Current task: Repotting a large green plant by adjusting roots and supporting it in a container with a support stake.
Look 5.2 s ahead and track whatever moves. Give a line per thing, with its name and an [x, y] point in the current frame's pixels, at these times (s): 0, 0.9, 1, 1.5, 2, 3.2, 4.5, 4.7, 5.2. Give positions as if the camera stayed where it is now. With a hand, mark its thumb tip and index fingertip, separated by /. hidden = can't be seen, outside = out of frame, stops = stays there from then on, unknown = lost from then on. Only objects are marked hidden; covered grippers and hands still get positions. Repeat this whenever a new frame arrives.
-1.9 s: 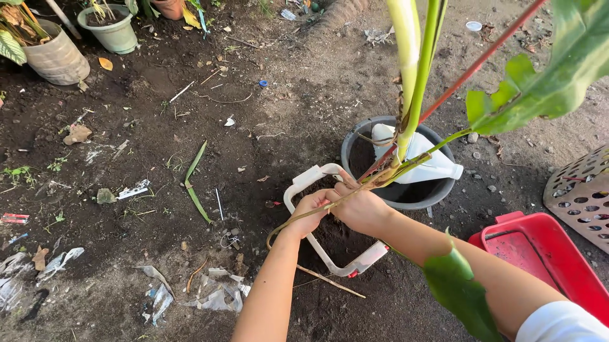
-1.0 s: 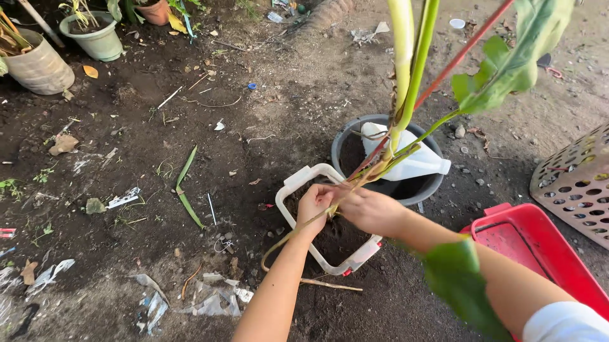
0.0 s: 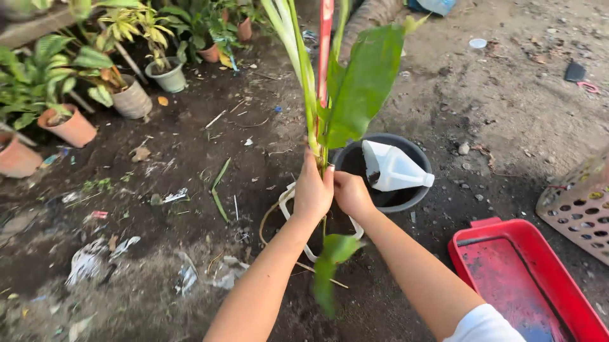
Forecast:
large green leafy plant: [316, 138] [319, 144] [317, 146] [318, 140] [318, 140] [318, 140] [309, 98] [306, 95] [307, 100]
red support stake: [324, 71] [305, 89] [297, 89] outside stops
left hand: [329, 166]/[306, 140] [321, 168]/[315, 140] [317, 170]/[307, 140] [248, 183]/[250, 181] [228, 224]/[233, 224] [232, 176]/[234, 175] [299, 103]/[296, 95] [296, 99]/[290, 77] [298, 107]/[296, 71]
right hand: [328, 182]/[327, 177] [348, 166]/[345, 164] [343, 156]/[344, 156] [221, 177]/[227, 171] [240, 205]/[243, 204] [244, 183]/[239, 177] [308, 85]/[305, 85] [303, 82]/[300, 86] [302, 80]/[296, 77]

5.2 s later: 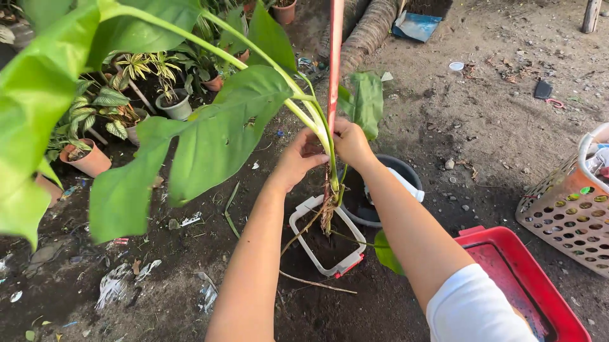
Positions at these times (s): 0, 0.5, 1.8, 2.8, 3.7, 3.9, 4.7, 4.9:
large green leafy plant: [329, 147] [331, 148] [326, 153] [318, 136] [314, 142] [312, 142] [310, 146] [316, 147]
left hand: [327, 160]/[323, 129] [327, 161]/[324, 149] [325, 155]/[326, 157] [341, 142]/[338, 144] [328, 156]/[326, 156] [328, 159]/[326, 156] [326, 157]/[322, 154] [324, 159]/[320, 160]
right hand: [326, 133]/[321, 130] [325, 135]/[320, 135] [347, 149]/[338, 149] [338, 154]/[338, 151] [332, 144]/[331, 137] [332, 141]/[339, 130] [331, 152]/[329, 150] [332, 148]/[330, 149]

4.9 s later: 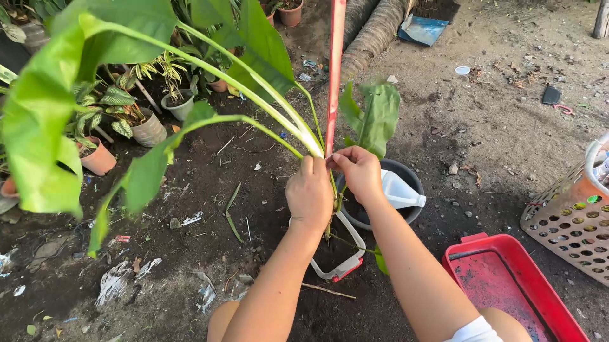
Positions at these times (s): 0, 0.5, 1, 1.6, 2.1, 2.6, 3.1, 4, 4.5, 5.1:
large green leafy plant: [319, 154] [317, 152] [322, 150] [323, 154] [319, 154] [316, 159] [317, 161] [320, 156] [325, 154] [333, 138]
left hand: [326, 167]/[322, 168] [328, 157]/[333, 159] [336, 164]/[332, 160] [336, 169]/[335, 164] [333, 165]/[330, 161] [328, 169]/[327, 166] [328, 172]/[326, 169] [329, 168]/[328, 165] [333, 167]/[330, 166] [321, 142]/[324, 122]
right hand: [335, 155]/[333, 156] [333, 166]/[333, 164] [341, 155]/[339, 152] [338, 155]/[340, 152] [336, 155]/[341, 153] [337, 164]/[331, 163] [332, 160]/[328, 164] [335, 160]/[332, 163] [344, 151]/[342, 156] [323, 150]/[342, 134]

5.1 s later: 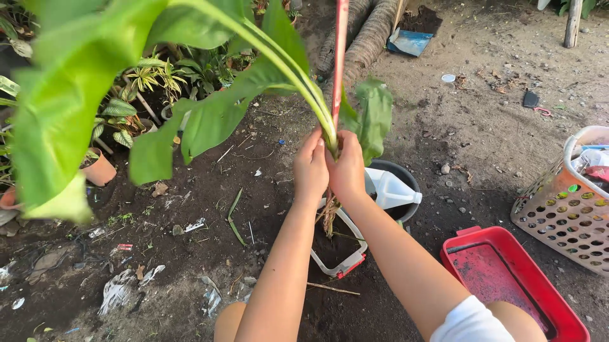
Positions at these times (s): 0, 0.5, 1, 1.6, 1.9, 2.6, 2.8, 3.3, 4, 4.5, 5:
large green leafy plant: [330, 138] [339, 133] [339, 133] [343, 134] [348, 132] [352, 113] [371, 118] [365, 116] [363, 123] stops
red support stake: [338, 81] [330, 70] [349, 79] [349, 79] [338, 78] [338, 60] [338, 54] [344, 55] [360, 65] stops
left hand: [319, 142]/[321, 123] [328, 129]/[332, 111] [328, 130]/[329, 124] [334, 129]/[337, 108] [340, 116]/[343, 97] [340, 103]/[336, 94] [342, 90]/[350, 107] [344, 99]/[355, 109] [358, 112]/[362, 111] [359, 111]/[349, 111] [360, 116]/[358, 113]
right hand: [321, 149]/[339, 133] [331, 143]/[343, 128] [327, 144]/[340, 133] [334, 142]/[346, 134] [338, 145]/[348, 133] [377, 84]/[377, 84] [391, 73]/[391, 76] [379, 63]/[378, 72] [368, 72]/[381, 79] [363, 81]/[369, 83] [360, 101]/[357, 92]

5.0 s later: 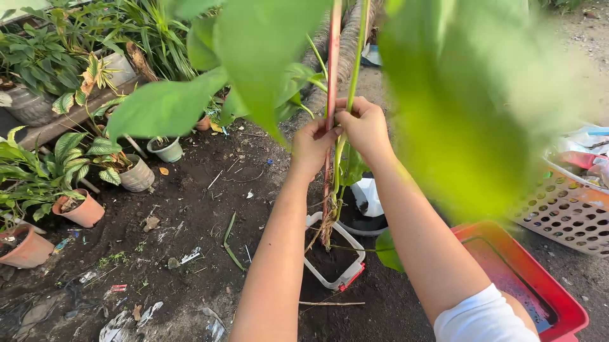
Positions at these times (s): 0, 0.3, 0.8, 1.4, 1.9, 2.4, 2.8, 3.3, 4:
large green leafy plant: [342, 138] [337, 138] [336, 141] [342, 167] [355, 173] [339, 180] [351, 183] [358, 178] [361, 171]
red support stake: [332, 85] [330, 95] [325, 177] stops
left hand: [340, 129]/[338, 127] [327, 126]/[330, 122] [322, 153]/[318, 127] [308, 247]/[301, 239] [292, 239]/[291, 249] [278, 228]/[281, 233] [301, 266]/[288, 250] [318, 281]/[318, 276] [291, 243]/[296, 226]
right hand: [338, 115]/[334, 106] [333, 122]/[338, 108] [344, 126]/[346, 110] [360, 197]/[359, 194] [319, 251]/[316, 251] [317, 298]/[316, 297] [318, 291]/[315, 287] [356, 257]/[360, 249] [349, 251]/[335, 233]

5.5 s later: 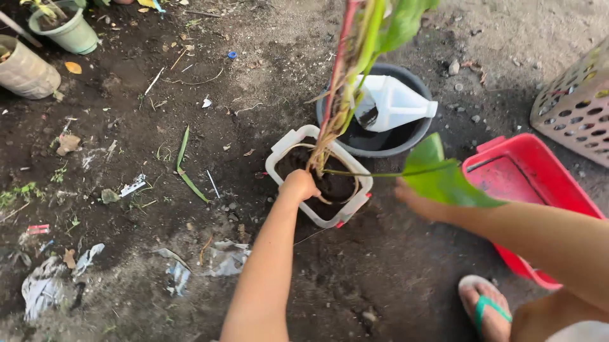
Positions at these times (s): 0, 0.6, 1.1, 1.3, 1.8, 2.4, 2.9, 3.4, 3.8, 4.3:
large green leafy plant: [354, 81] [298, 74] [298, 74] [298, 74] [298, 74] [298, 74] [298, 74] [298, 70] [301, 78] [294, 85]
white cut plastic jug scoop: [393, 103] [395, 101] [432, 76] [437, 67] [442, 68] [419, 94] [414, 99] [386, 89] [389, 81] [434, 70]
round gray soil basin: [375, 110] [375, 110] [384, 107] [393, 101] [416, 88] [410, 101] [398, 109] stops
left hand: [318, 195]/[309, 184] [334, 197]/[324, 230] [387, 160]/[371, 169] [394, 143]/[363, 148] [411, 137]/[370, 135] [401, 153]/[365, 152] [321, 187]/[311, 184] [327, 130]/[319, 125] [329, 138]/[321, 131] [324, 186]/[300, 164]
right hand: [402, 203]/[398, 199] [409, 124]/[402, 109] [423, 75]/[409, 68] [423, 92]/[415, 79] [427, 81]/[431, 75] [426, 90]/[422, 92] [409, 79]/[407, 77] [367, 105]/[361, 87] [381, 96]/[380, 78] [410, 97]/[419, 91]

